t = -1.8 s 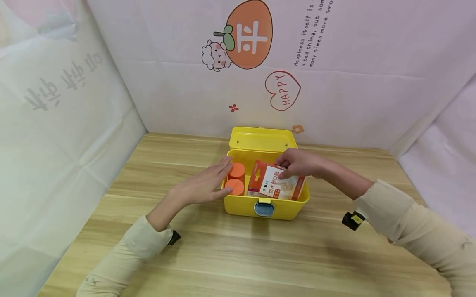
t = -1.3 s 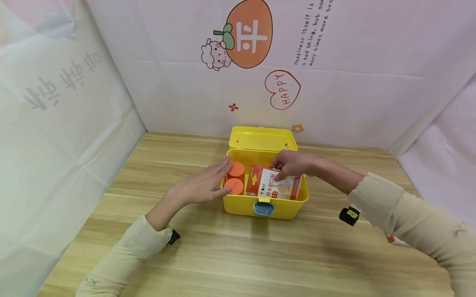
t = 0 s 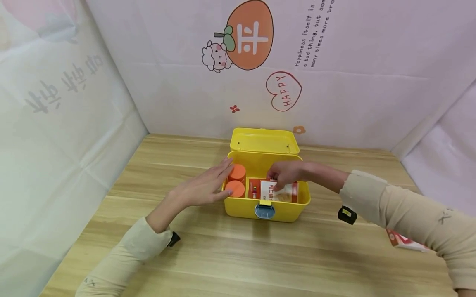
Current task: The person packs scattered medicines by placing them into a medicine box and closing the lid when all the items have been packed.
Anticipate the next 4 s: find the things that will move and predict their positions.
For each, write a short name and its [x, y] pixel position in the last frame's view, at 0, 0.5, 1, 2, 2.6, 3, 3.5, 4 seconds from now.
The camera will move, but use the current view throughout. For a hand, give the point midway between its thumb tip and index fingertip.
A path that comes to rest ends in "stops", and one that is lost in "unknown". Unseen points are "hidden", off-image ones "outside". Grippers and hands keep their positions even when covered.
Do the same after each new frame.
right hand: [277, 191] [275, 191] [273, 189] [287, 184] [299, 186] [308, 187] [316, 189] [326, 192]

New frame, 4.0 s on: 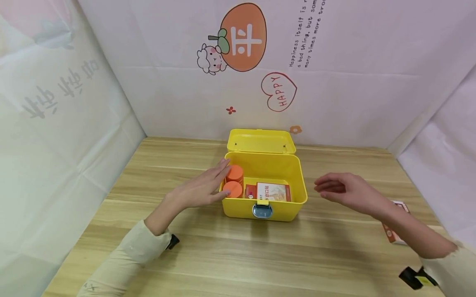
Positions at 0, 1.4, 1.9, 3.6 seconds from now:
red and white medicine carton: [399, 212] [399, 212] [399, 212] [400, 222]
right hand: [322, 191] [344, 202] [358, 203] [405, 212]

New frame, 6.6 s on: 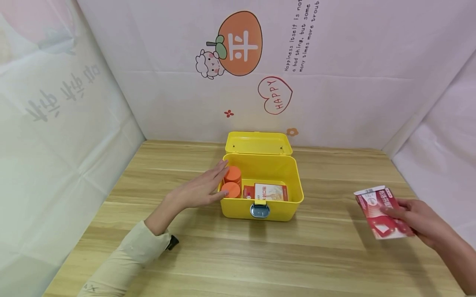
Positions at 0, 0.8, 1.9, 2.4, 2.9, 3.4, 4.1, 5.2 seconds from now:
red and white medicine carton: [384, 213] [370, 212] [351, 210] [340, 206] [332, 201] [322, 195] [307, 185] [286, 176]
right hand: [391, 204] [374, 203] [353, 200] [341, 195] [333, 191] [324, 187] [310, 175] [292, 167]

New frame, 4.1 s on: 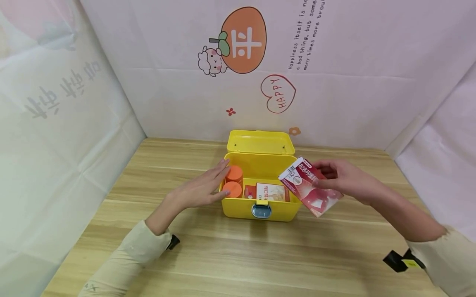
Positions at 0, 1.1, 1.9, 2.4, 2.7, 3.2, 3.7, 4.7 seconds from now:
red and white medicine carton: [310, 186] [288, 177] [275, 179] [273, 185] [273, 188] [271, 189] stops
right hand: [314, 176] [295, 167] [279, 170] [275, 178] [276, 184] [272, 183] [273, 188] [294, 157]

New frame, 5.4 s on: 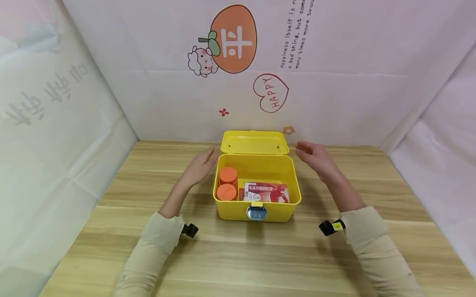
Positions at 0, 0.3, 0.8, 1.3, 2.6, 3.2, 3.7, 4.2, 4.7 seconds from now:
yellow medicine box with hinged lid: [257, 185] [257, 185] [256, 184] [256, 183] [257, 175] stops
left hand: [221, 149] [223, 149] [229, 151] [230, 149] [232, 142] [230, 136] [227, 136] [227, 138] [227, 140]
right hand: [301, 147] [295, 146] [289, 148] [287, 147] [292, 135] [295, 133] [300, 132] [297, 135] [298, 137]

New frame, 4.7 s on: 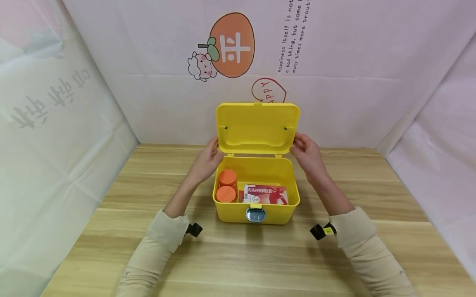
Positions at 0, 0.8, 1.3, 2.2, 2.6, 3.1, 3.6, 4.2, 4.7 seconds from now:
yellow medicine box with hinged lid: [257, 176] [257, 177] [257, 179] [257, 182] [257, 185] stops
left hand: [226, 142] [224, 146] [221, 150] [219, 151] [219, 157] [219, 162] [219, 167] [218, 171] [218, 171]
right hand: [296, 139] [297, 143] [298, 147] [301, 159] [301, 170] [303, 174] [301, 178] [300, 183] [301, 185]

